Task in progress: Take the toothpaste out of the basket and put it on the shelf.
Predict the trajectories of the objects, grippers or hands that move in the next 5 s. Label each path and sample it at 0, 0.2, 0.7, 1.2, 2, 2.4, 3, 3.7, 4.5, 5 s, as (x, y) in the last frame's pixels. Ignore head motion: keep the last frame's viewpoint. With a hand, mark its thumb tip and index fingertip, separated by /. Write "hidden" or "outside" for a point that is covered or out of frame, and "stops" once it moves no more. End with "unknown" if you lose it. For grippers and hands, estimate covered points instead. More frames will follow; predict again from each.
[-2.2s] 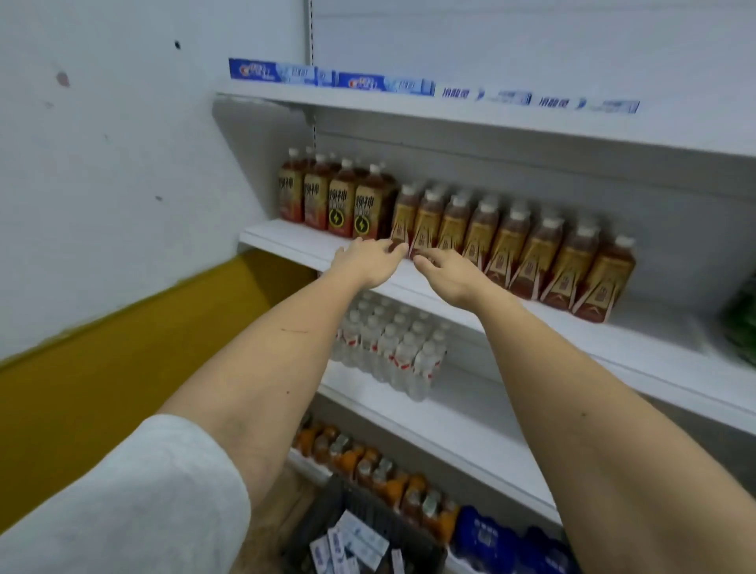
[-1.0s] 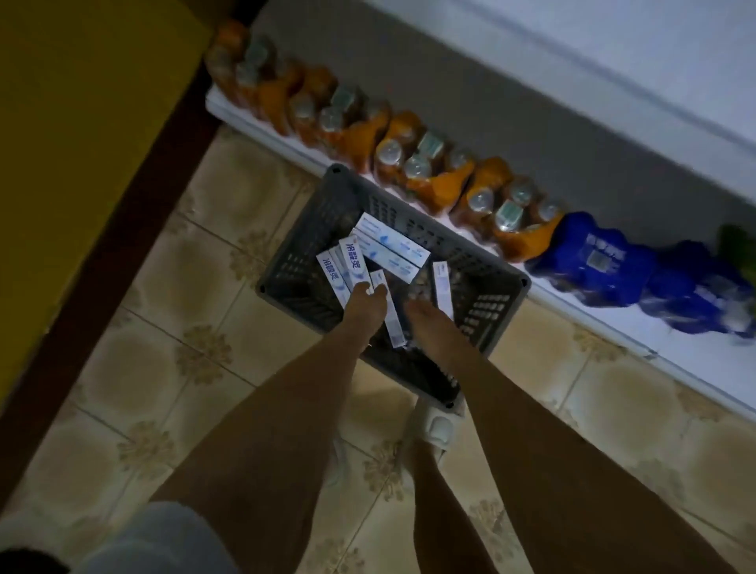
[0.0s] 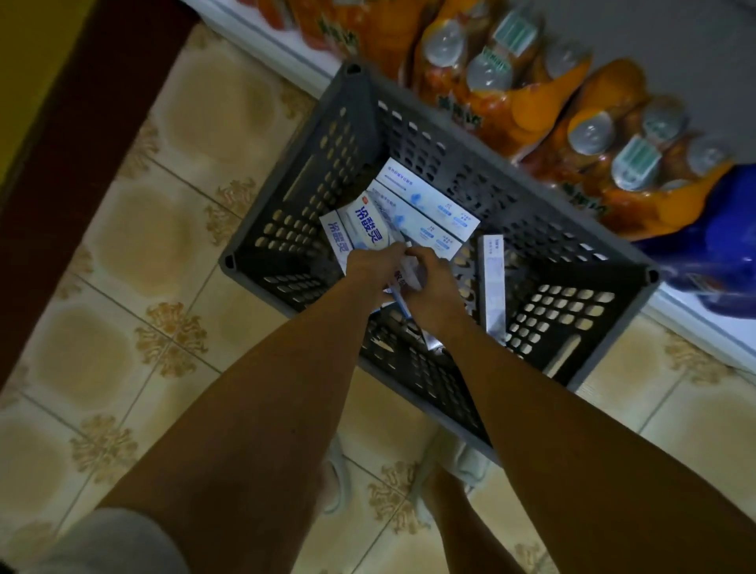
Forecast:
white and blue toothpaste box: (384, 246) (383, 231) hidden hidden hidden hidden hidden hidden hidden hidden
right hand: (396, 286)/(401, 257) (409, 288)/(416, 248) unknown

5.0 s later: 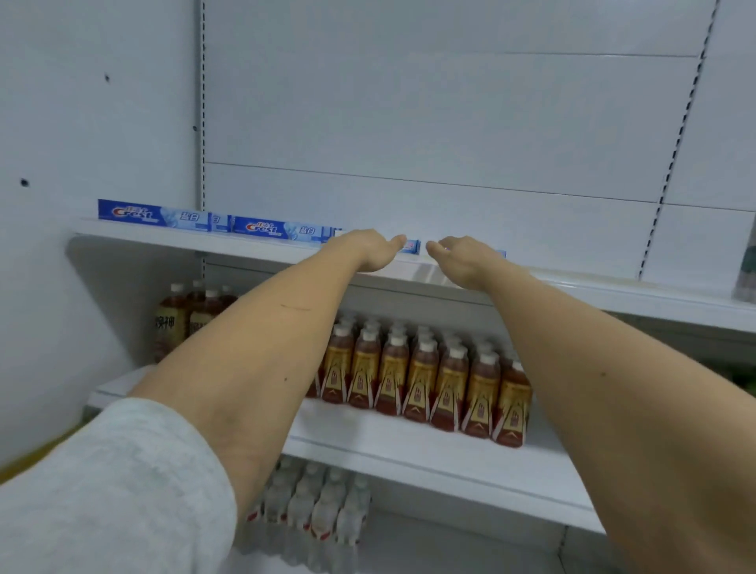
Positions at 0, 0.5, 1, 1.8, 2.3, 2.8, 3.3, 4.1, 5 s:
white and blue toothpaste box: outside outside outside outside outside outside outside outside (302, 464)
left hand: (402, 235)/(378, 242) (358, 381)/(333, 374) outside outside unknown
right hand: (433, 243)/(438, 249) (370, 392)/(375, 383) outside outside outside outside outside outside (335, 469)/(339, 452)

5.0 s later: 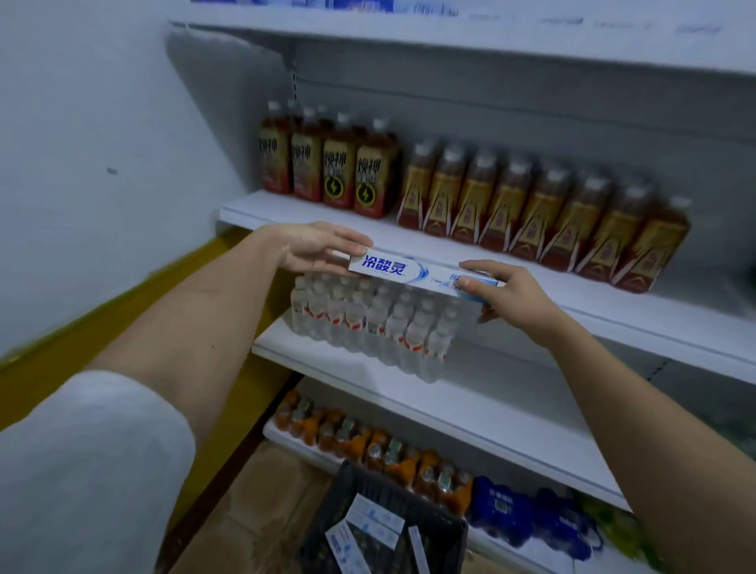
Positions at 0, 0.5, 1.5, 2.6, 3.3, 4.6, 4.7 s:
white and blue toothpaste box: (423, 275) (524, 86) (509, 23) (517, 17) stops
left hand: (362, 256)/(371, 248) (431, 65)/(438, 51) (445, 26)/(458, 7) outside/(453, 14) (501, 79)/(466, 92) (421, 448)/(408, 465) (418, 468)/(407, 479)
right hand: (460, 279)/(460, 268) (604, 79)/(591, 71) (569, 17)/(556, 12) outside (541, 78)/(537, 69) (425, 455)/(423, 460) (421, 474)/(421, 479)

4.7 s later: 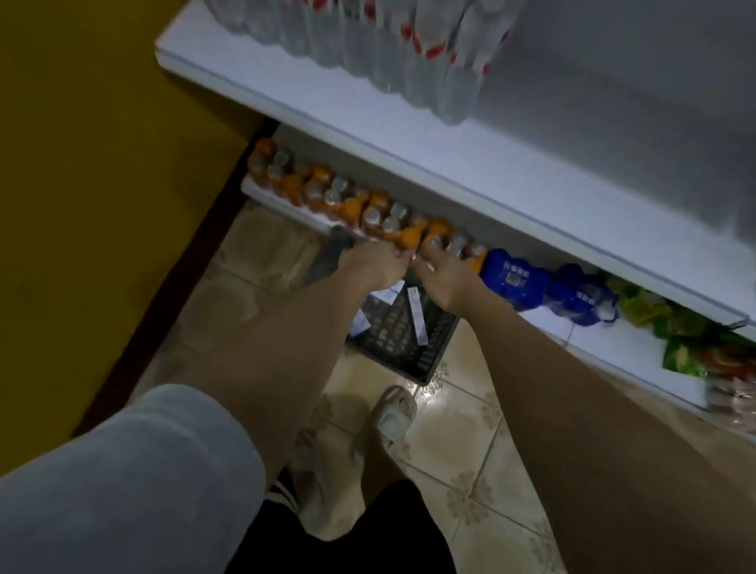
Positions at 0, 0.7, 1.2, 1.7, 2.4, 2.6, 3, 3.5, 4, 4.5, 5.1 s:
white and blue toothpaste box: (417, 316) (416, 311) (410, 310) (395, 297) (426, 225) (467, 138) hidden hidden hidden hidden hidden
right hand: (414, 263)/(415, 265) (420, 318)/(423, 319) (413, 320)/(412, 319) (399, 326)/(411, 307) (479, 270)/(486, 203) (547, 173)/(595, 92) unknown

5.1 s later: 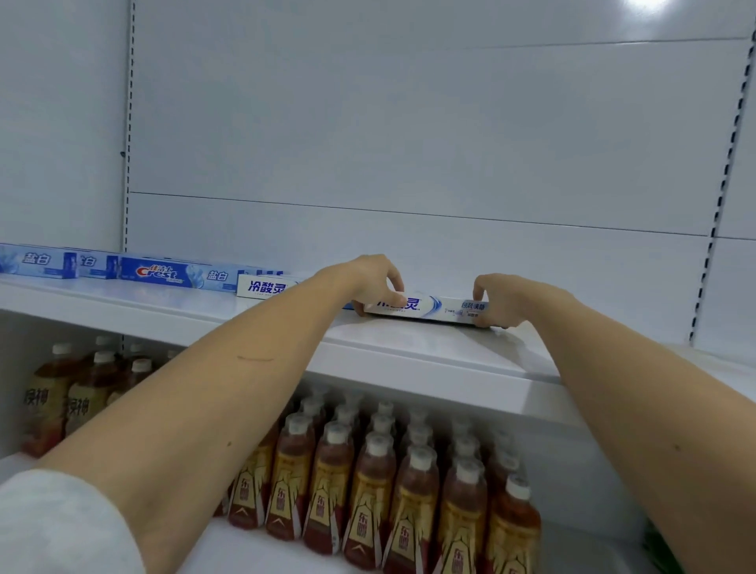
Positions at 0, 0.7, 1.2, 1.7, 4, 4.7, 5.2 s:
left hand: (406, 304)/(399, 295) (375, 293)/(390, 279) (317, 314)/(312, 306) (215, 439)/(228, 390) outside outside outside
right hand: (477, 320)/(481, 302) (488, 315)/(490, 303) (406, 309)/(420, 303) (221, 463)/(270, 418) outside outside outside

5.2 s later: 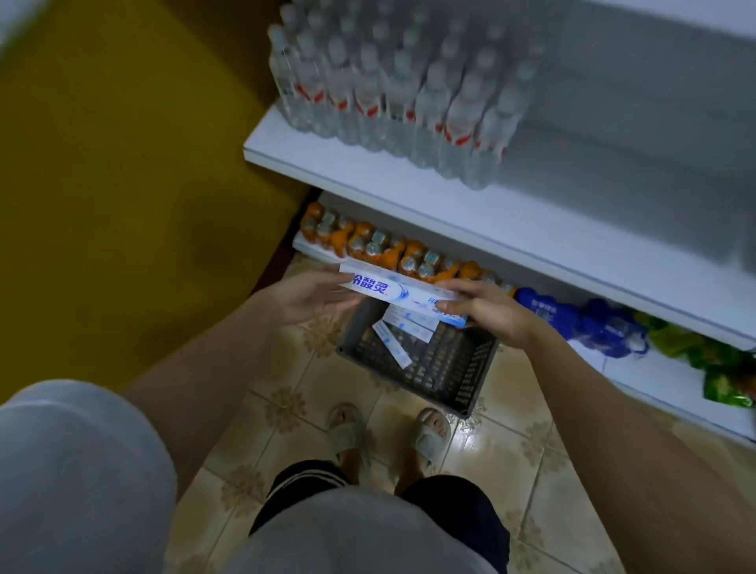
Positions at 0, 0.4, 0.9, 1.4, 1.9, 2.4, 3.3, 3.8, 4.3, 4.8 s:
white and blue toothpaste box: (404, 293) (410, 234) (423, 50) hidden hidden hidden hidden hidden hidden hidden
left hand: (354, 277)/(361, 277) (340, 214)/(347, 207) (294, 29)/outside unknown
right hand: (436, 302)/(431, 285) (462, 247)/(459, 218) (523, 92)/(560, 27) unknown

